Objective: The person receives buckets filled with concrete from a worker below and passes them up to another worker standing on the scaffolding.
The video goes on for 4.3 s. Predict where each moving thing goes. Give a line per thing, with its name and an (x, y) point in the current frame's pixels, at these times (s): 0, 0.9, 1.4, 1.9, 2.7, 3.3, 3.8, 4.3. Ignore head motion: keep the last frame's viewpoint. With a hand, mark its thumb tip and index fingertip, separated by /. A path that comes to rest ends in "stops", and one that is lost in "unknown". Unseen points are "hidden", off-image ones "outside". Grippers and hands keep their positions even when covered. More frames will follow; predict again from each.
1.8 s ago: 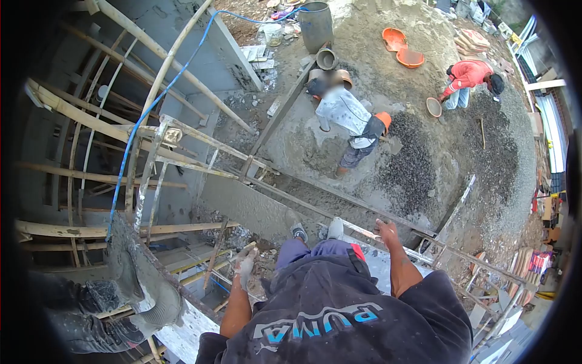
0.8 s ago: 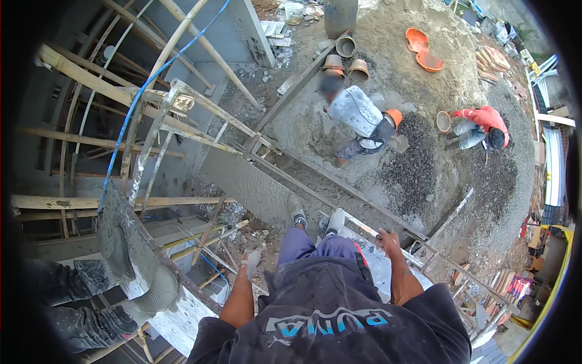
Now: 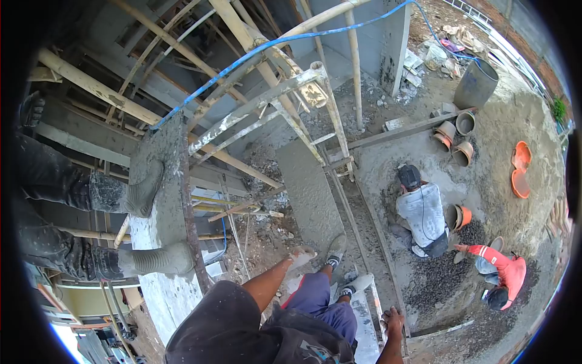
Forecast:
cement-coated gray bucket: hidden (406, 179) (406, 179) (406, 179) (406, 179) (406, 179) (406, 179) (390, 187)
left hand: (316, 255)/(314, 257) (360, 224)/(358, 222) (354, 226)/(353, 225) (349, 230)/(346, 229) (346, 230)/(344, 228) (355, 224)/(353, 220) (388, 199)/(388, 187) (378, 208)/(376, 203)
right hand: (393, 308)/(389, 309) (341, 302)/(337, 307) stops

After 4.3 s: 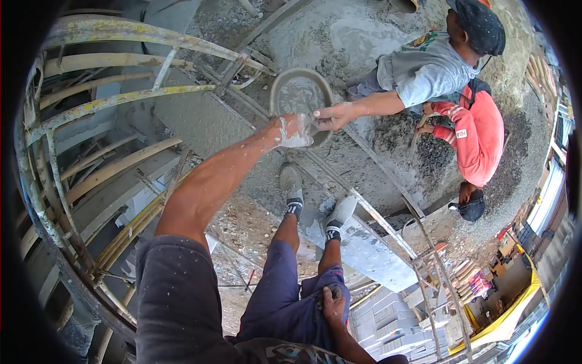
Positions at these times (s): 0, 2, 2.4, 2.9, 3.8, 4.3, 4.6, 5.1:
right hand: (326, 289)/(325, 292) (424, 290)/(419, 283) (423, 290)/(418, 286) (435, 300)/(431, 294) (410, 316)/(406, 310) (414, 310)/(411, 305) (407, 313)/(404, 308) (417, 311)/(413, 306)

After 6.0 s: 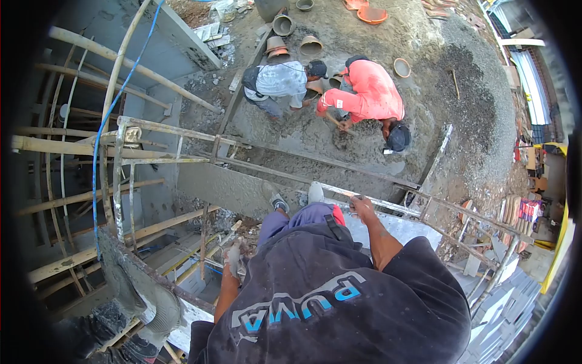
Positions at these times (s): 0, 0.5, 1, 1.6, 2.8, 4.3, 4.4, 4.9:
left hand: (237, 241)/(241, 241) (238, 241)/(240, 241) (239, 241)/(241, 242) (264, 162)/(262, 165) (272, 169)/(271, 170) (274, 134)/(272, 134) (275, 131)/(273, 130) (280, 113)/(278, 113)
right hand: (352, 198)/(352, 199) (353, 202)/(353, 203) (348, 196)/(348, 199) (298, 210)/(300, 215) (297, 223)/(297, 227) (296, 224)/(296, 228) stops

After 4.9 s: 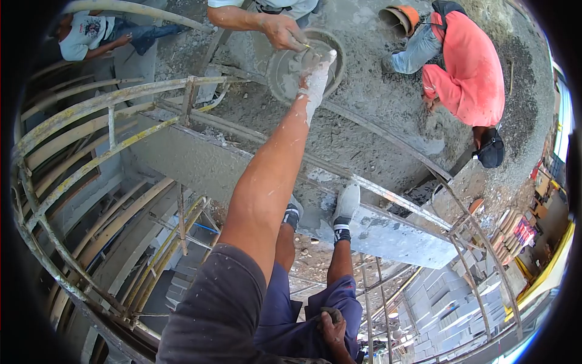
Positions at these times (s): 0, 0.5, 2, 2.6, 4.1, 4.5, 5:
cement-coated gray bucket: (306, 68) (259, 161) hidden hidden hidden hidden hidden
left hand: (329, 58)/(321, 54) (242, 190)/(249, 187) unknown

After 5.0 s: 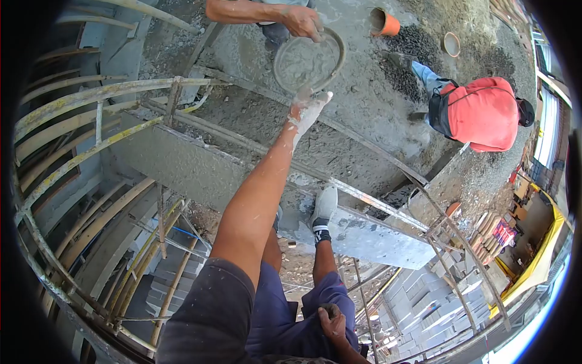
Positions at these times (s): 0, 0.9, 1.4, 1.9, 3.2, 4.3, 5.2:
cement-coated faded orange bucket: (309, 62) (224, 287) hidden hidden hidden hidden hidden
bright orange bucket: (384, 23) (384, 23) (384, 23) (384, 23) (384, 23) (384, 23) (256, 144)
left hand: (321, 97)/(312, 88) (234, 309)/(234, 304) unknown

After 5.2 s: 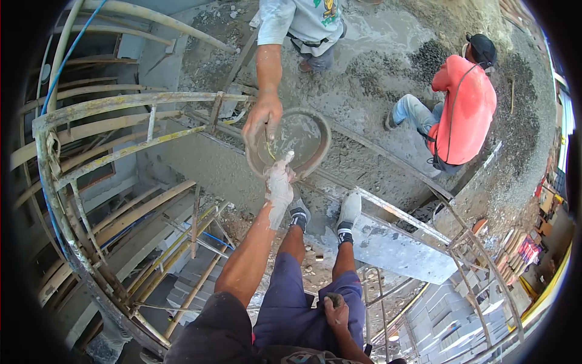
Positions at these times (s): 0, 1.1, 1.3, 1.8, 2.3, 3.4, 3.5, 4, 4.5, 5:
cement-coated brownish bucket: (330, 59) (330, 59) (330, 59) (330, 59) (330, 59) (330, 59) (330, 59) (330, 59) (330, 59) (299, 126)

